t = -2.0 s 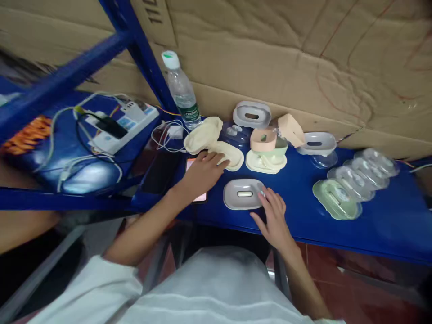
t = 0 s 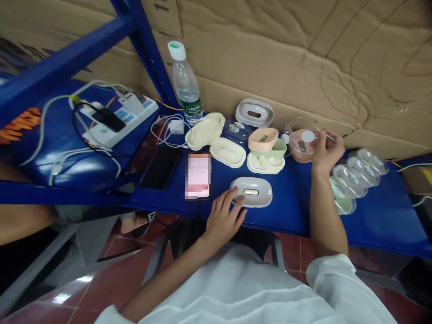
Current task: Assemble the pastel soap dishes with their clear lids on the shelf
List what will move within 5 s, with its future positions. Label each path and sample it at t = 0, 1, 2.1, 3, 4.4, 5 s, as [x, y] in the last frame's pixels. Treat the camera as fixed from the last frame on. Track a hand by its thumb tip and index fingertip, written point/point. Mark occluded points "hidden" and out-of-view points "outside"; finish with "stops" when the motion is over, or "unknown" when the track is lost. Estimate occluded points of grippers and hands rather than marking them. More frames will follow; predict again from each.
gray soap dish: [251, 192] [248, 196] [253, 197] [257, 207] [306, 182] [306, 182]
clear lid: [302, 137] [258, 189] [254, 195] [257, 205] [307, 180] [307, 180]
cream soap dish base: [227, 152] [227, 152] [227, 152] [227, 152] [241, 192] [242, 191]
peach soap dish: [263, 139] [263, 139] [263, 139] [263, 139] [265, 138] [272, 135]
left hand: [243, 209]/[245, 199] [239, 211]/[235, 196] [239, 212]/[241, 191] [244, 220]/[247, 200] [238, 207]/[243, 205] [239, 207]/[243, 204]
right hand: [325, 130]/[325, 132] [258, 221]/[251, 214] [250, 222]/[244, 206] [253, 224]/[253, 205] [260, 153]/[261, 146] [269, 152]/[269, 142]

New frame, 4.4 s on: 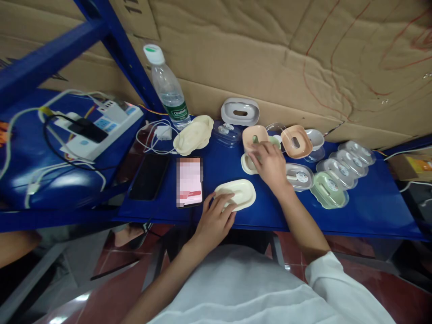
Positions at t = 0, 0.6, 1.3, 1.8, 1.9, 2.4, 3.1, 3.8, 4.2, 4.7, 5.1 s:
peach soap dish: [296, 141] [296, 141] [296, 141] [296, 141] [296, 141] [295, 140] [260, 198] [249, 213] [248, 210] [247, 206] [245, 207]
cream soap dish base: [235, 194] [236, 193] [236, 194] [232, 182] [231, 176] stops
cream soap dish base: [250, 164] [253, 161] [259, 164] [274, 192] [268, 199] [257, 210] [244, 213] hidden hidden hidden hidden
peach soap dish: [254, 138] [261, 135] [264, 139] stops
clear lid: [275, 132] [275, 132] [275, 132] [275, 132] [275, 132] [275, 132] [275, 132] [275, 132] [282, 146] [277, 192] [249, 202]
left hand: [232, 210]/[237, 208] [234, 210]/[238, 206] [233, 210]/[238, 206] [232, 197]/[236, 191] [232, 190]/[236, 183] [243, 222]/[246, 219] [231, 218]/[234, 199] [237, 226]/[239, 220] [238, 226]/[237, 219] [238, 222]/[235, 191] [238, 223]/[237, 194]
right hand: [251, 154]/[251, 146] [259, 152]/[259, 142] [269, 172]/[261, 165] [288, 213]/[280, 202] [283, 218]/[273, 209] [291, 153]/[291, 145] [264, 213]/[255, 203] [277, 205]/[273, 187] [279, 154]/[280, 154] [304, 184]/[295, 184] [259, 211]/[264, 186]

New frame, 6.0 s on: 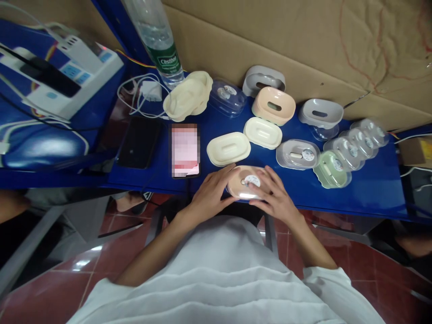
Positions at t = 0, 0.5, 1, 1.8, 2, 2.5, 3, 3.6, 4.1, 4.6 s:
peach soap dish: [247, 183] [248, 179] [295, 178] [368, 177] stops
cream soap dish base: [228, 148] [228, 148] [235, 151] [235, 154] [234, 151] [234, 153] [234, 156] [232, 124] [227, 133] [227, 133]
cream soap dish base: [263, 132] [263, 132] [263, 132] [263, 130] [257, 133] [257, 136] [259, 140] [258, 149] [256, 153] [252, 156]
peach soap dish: [274, 105] [274, 105] [274, 105] [274, 105] [274, 105] [274, 107] [275, 110] [275, 109] [296, 100] [296, 112]
clear lid: [248, 181] [250, 177] [299, 177] [371, 176] stops
left hand: [238, 196]/[240, 168] [236, 194]/[240, 167] [230, 174]/[234, 163] [223, 168]/[226, 163] [222, 164]/[226, 161] [225, 168]/[232, 162] [222, 171]/[231, 167] [231, 142]/[235, 132] [244, 177]/[251, 167] [242, 176]/[247, 169]

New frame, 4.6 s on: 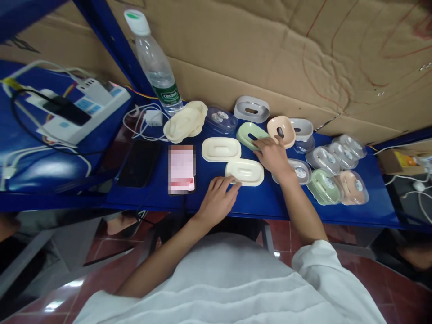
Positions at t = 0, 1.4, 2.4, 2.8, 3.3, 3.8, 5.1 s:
cream soap dish base: [221, 149] [221, 149] [221, 149] [221, 149] [221, 149] [221, 149] [234, 170]
green soap dish: [252, 136] [237, 188] [237, 186] [238, 187] [240, 187] [242, 187] [356, 167]
clear lid: [221, 120] [221, 120] [239, 185] [240, 186] [241, 185] [243, 185] [360, 165]
left hand: [236, 191]/[240, 185] [226, 204]/[233, 195] [227, 201]/[223, 176] [230, 203]/[222, 179] [231, 203]/[225, 178] [233, 202]/[227, 178] [228, 194]/[233, 181]
right hand: [258, 149]/[253, 143] [232, 148]/[228, 134] [249, 205]/[246, 190] [253, 204]/[240, 198] [253, 204]/[246, 197] [254, 204]/[247, 195] [317, 171]/[321, 148]

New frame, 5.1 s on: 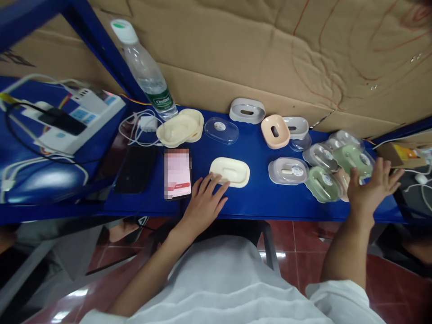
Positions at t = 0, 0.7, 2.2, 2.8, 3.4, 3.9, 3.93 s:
cream soap dish base: [229, 172] [226, 183] [215, 177] [221, 195] hidden hidden hidden
gray soap dish: [247, 111] [247, 111] [238, 140] [238, 183] [227, 190] stops
clear lid: [221, 130] [232, 140] hidden [244, 151] [242, 151] [227, 185] [227, 185]
left hand: [225, 196]/[230, 183] [219, 197]/[224, 192] [207, 198]/[208, 193] [223, 204]/[223, 189] [221, 207]/[223, 192] [223, 202]/[204, 173] [223, 202]/[204, 173]
right hand: [313, 169]/[315, 146] [231, 145]/[231, 137] [242, 156]/[242, 148] [237, 203]/[231, 193] [244, 169]/[245, 151] [241, 199]/[235, 182] [240, 203]/[233, 186]

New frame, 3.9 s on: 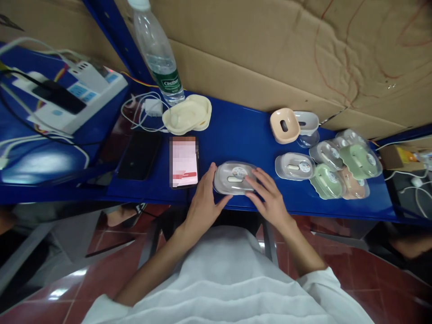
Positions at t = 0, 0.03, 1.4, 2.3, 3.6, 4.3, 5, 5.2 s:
peach soap dish: [285, 125] [285, 125] [286, 126] [251, 170] [237, 177] [247, 168] [248, 165] [248, 165]
gray soap dish: [235, 179] [235, 180] [252, 140] stops
clear lid: [236, 176] [236, 177] [252, 137] stops
cream soap dish base: [184, 116] [184, 116] [188, 115] [231, 185] hidden hidden hidden hidden
cream soap dish base: [204, 106] [204, 106] [204, 106] [204, 106] [204, 106] [218, 112] [232, 198] [233, 196]
left hand: [230, 193]/[214, 164] [230, 193]/[214, 163] [187, 128]/[188, 125] [220, 195]/[227, 179] [222, 178]/[224, 170] [210, 133]/[210, 128] [216, 214]/[221, 211] [217, 210]/[222, 207]
right hand: [249, 192]/[244, 175] [247, 196]/[242, 178] [291, 138]/[291, 125] [266, 191]/[261, 177] [241, 198]/[233, 184] [253, 188]/[252, 170] [296, 141]/[320, 124] [305, 139]/[325, 124]

